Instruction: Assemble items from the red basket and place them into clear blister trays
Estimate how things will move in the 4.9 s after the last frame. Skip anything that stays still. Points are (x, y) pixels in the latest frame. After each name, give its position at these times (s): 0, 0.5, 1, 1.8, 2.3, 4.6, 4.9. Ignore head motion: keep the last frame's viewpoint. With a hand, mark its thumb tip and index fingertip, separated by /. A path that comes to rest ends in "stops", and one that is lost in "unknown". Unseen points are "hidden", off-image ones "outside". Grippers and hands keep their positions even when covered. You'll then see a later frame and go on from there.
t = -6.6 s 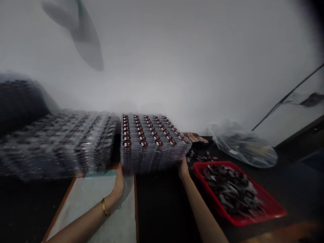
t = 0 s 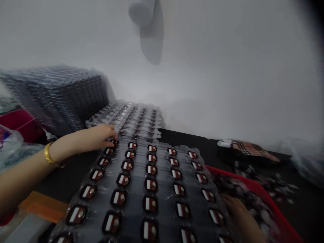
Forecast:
black and red watch-shaped piece: (112, 142) hidden hidden (143, 162) (143, 157) (135, 155) (135, 159)
small dark part with clear strip: hidden (232, 195) (271, 181) (144, 148) (144, 147) (136, 161) (137, 165)
right hand: (220, 204)/(212, 200) (235, 199)/(229, 196) (270, 181)/(269, 181) (151, 158)/(146, 148) (155, 152)/(148, 153) (145, 171)/(135, 166) (141, 172)/(134, 158)

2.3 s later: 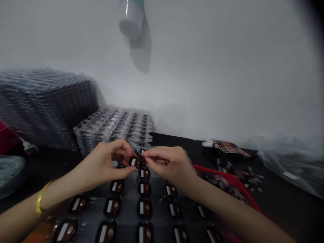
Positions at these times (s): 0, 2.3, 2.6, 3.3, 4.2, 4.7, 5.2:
black and red watch-shaped piece: (135, 162) (128, 161) (128, 165) (96, 127) hidden hidden hidden
black and red watch-shaped piece: (100, 159) (100, 159) (100, 159) (100, 159) (100, 159) (100, 159) (110, 150)
small dark part with clear strip: (137, 152) (130, 167) (130, 171) hidden hidden hidden hidden
small dark part with clear strip: hidden hidden hidden hidden hidden (219, 184) (223, 162)
left hand: (135, 168)/(129, 159) (131, 176)/(134, 166) (126, 172)/(131, 166) (94, 131)/(95, 132) unknown
right hand: (147, 156)/(141, 158) (138, 175)/(128, 172) (135, 177)/(127, 164) (141, 170)/(131, 155) (217, 196)/(213, 194) (224, 188)/(214, 182) (215, 148)/(211, 138)

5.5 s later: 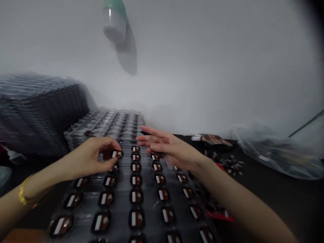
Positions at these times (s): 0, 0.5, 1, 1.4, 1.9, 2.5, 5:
black and red watch-shaped piece: (117, 155) (127, 178) (125, 163) (124, 158) (125, 157) (126, 158) hidden
small dark part with clear strip: (180, 150) (129, 151) (124, 140) (128, 140) (125, 146) (122, 150) hidden
left hand: (116, 158)/(118, 155) (117, 183)/(128, 176) (121, 168)/(127, 163) (122, 163)/(127, 155) (125, 163)/(124, 161) (125, 166)/(123, 160) unknown
right hand: (149, 144)/(142, 126) (121, 144)/(122, 118) (132, 148)/(121, 142) (137, 145)/(129, 145) (135, 151)/(127, 153) (134, 155)/(126, 158) (142, 148)/(141, 129)

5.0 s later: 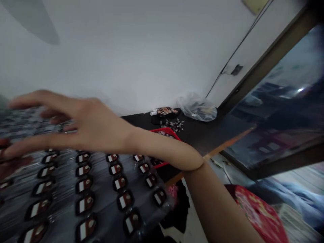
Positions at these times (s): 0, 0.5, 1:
black and red watch-shaped piece: hidden (34, 156) outside
right hand: (42, 133)/(32, 109) (44, 162)/(28, 154) outside

